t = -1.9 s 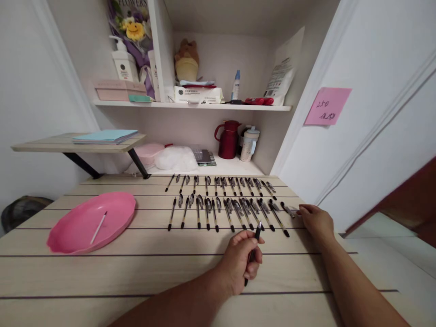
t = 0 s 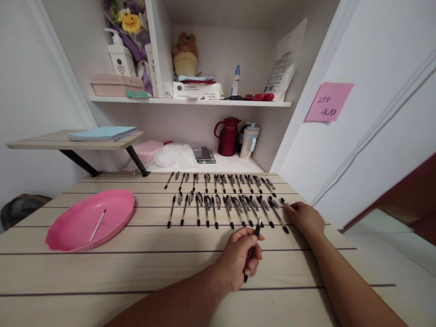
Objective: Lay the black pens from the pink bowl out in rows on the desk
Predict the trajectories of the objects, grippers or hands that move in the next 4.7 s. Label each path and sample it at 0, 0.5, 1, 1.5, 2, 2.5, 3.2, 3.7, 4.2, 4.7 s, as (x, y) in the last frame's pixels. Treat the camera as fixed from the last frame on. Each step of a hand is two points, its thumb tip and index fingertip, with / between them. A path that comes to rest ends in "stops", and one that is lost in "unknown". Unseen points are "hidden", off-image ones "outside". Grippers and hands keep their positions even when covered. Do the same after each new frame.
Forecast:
black pen: (252, 250) (252, 250) (253, 249) (253, 250) (255, 245) (255, 243) (236, 259) (211, 278) (122, 205) (115, 211)
clear and black pen cap: (285, 203) (286, 201) (298, 195) (269, 204) (264, 218) (263, 221) (253, 255) (226, 267) (133, 195) hidden
left hand: (257, 239)/(260, 239) (258, 239)/(260, 239) (258, 238)/(260, 239) (260, 237)/(262, 239) (262, 241)/(267, 239) (260, 241)/(259, 243) (227, 277)/(231, 269) (206, 305)/(214, 295) (122, 215)/(128, 217) unknown
right hand: (287, 206)/(291, 210) (289, 204)/(290, 208) (296, 197)/(295, 199) (269, 209)/(267, 201) (267, 220)/(258, 215) (266, 224)/(265, 233) (246, 269)/(238, 256) (220, 284)/(216, 267) (266, 258)/(261, 249) (298, 214)/(297, 219)

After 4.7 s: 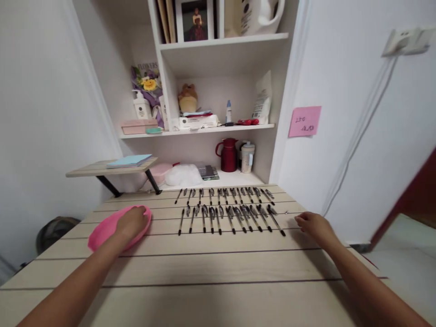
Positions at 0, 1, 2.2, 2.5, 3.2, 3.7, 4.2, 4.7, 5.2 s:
black pen: (140, 220) (130, 232) stops
black pen: hidden (245, 223) (246, 236) (239, 241) (228, 215) (230, 228) (229, 220) stops
small silver pen tip: (286, 212) (286, 212) hidden hidden (244, 204) (238, 208) (235, 213) (235, 212) hidden
right hand: (295, 219)/(296, 224) (247, 222)/(252, 228) (277, 211)/(277, 214) (277, 217)/(277, 219) (242, 197)/(247, 202) (241, 201)/(240, 204) (234, 211)/(234, 212) (237, 210)/(232, 205) (233, 214)/(232, 211)

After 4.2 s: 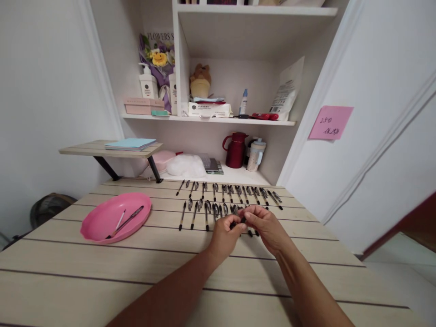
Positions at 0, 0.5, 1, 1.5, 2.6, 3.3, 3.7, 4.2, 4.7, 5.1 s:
black pen: (237, 223) (235, 222) (234, 224) (235, 223) (234, 223) (223, 213) (219, 209) (242, 219) stops
left hand: (245, 227)/(244, 229) (244, 226)/(244, 226) (244, 227)/(245, 230) (245, 227)/(245, 229) (244, 227)/(241, 229) (222, 207)/(222, 211) (224, 205)/(226, 205) (244, 225)/(250, 223) (243, 229)/(250, 226) (244, 229)/(248, 228)
right hand: (245, 214)/(243, 214) (248, 214)/(242, 207) (244, 217)/(241, 212) (243, 217)/(243, 212) (243, 215)/(243, 215) (228, 227)/(226, 225) (241, 220)/(240, 208) (258, 206)/(259, 205) (251, 210)/(255, 209) (253, 209)/(257, 209)

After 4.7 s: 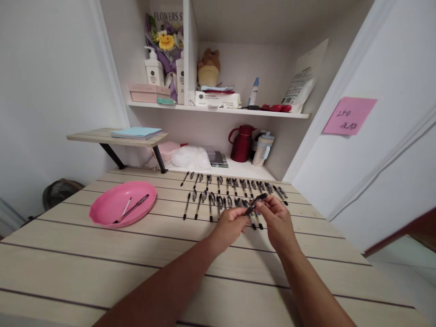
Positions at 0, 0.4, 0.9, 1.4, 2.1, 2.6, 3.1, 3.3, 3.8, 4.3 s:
black pen: (249, 210) (250, 211) (248, 212) (250, 213) (249, 220) (251, 217) (190, 183) (144, 182) (136, 201) (136, 195)
clear and black pen cap: (260, 199) (261, 199) (258, 199) (260, 201) (260, 201) (261, 202) (202, 179) hidden hidden hidden
left hand: (248, 221)/(255, 219) (249, 221)/(252, 220) (251, 218)/(252, 218) (252, 219)/(254, 221) (252, 217)/(256, 220) (253, 218)/(258, 216) (187, 190)/(191, 186) (149, 191)/(149, 190) (135, 212)/(132, 211) (141, 198)/(138, 197)
right hand: (258, 202)/(261, 202) (260, 202)/(263, 202) (258, 203)/(254, 199) (261, 205)/(255, 197) (258, 206)/(255, 203) (260, 204)/(257, 202) (273, 201)/(268, 199) (272, 200)/(268, 200) (277, 201)/(277, 201) unknown

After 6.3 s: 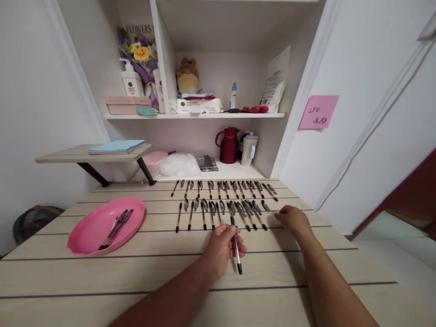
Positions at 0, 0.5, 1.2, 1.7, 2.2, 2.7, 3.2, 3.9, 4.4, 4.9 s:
black pen: (236, 247) (237, 248) (235, 243) (235, 241) (235, 240) (236, 236) (235, 237) (236, 234) stops
left hand: (236, 226)/(237, 232) (244, 233)/(244, 237) (241, 230)/(241, 235) stops
right hand: (274, 214)/(277, 216) (245, 208)/(243, 208) (241, 213)/(240, 215) (241, 213)/(242, 216) (244, 212)/(239, 211) (241, 215)/(242, 218) (241, 216)/(239, 217) (241, 219)/(239, 218) (244, 217)/(238, 213) (240, 218)/(239, 218)

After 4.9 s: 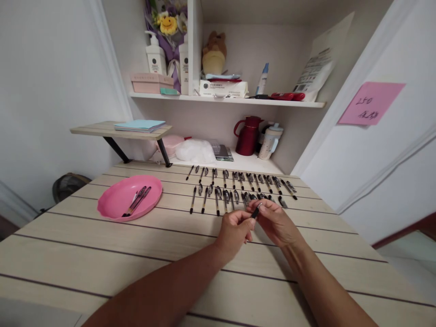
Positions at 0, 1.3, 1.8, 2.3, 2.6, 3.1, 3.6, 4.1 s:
black pen: (251, 223) (247, 228) (246, 232) (243, 224) (241, 226) (245, 228) (247, 231) (253, 224)
clear and black pen cap: (282, 202) (282, 202) (282, 202) (282, 202) (280, 202) (260, 193) (274, 194) (263, 200)
small silver pen tip: (260, 205) (257, 205) (253, 202) (250, 199) (247, 203) (255, 205) (258, 209) hidden
left hand: (255, 221)/(254, 224) (252, 219)/(258, 225) (250, 219)/(256, 226) (246, 214)/(252, 219) (238, 205)/(248, 226) (247, 216)/(253, 232) (251, 223)/(259, 235) (258, 228)/(265, 233)
right hand: (260, 208)/(257, 207) (258, 210)/(258, 211) (253, 209)/(259, 211) (277, 188)/(279, 196) (279, 201)/(283, 206) (266, 194)/(266, 189) (273, 197)/(270, 193) (261, 204)/(260, 204)

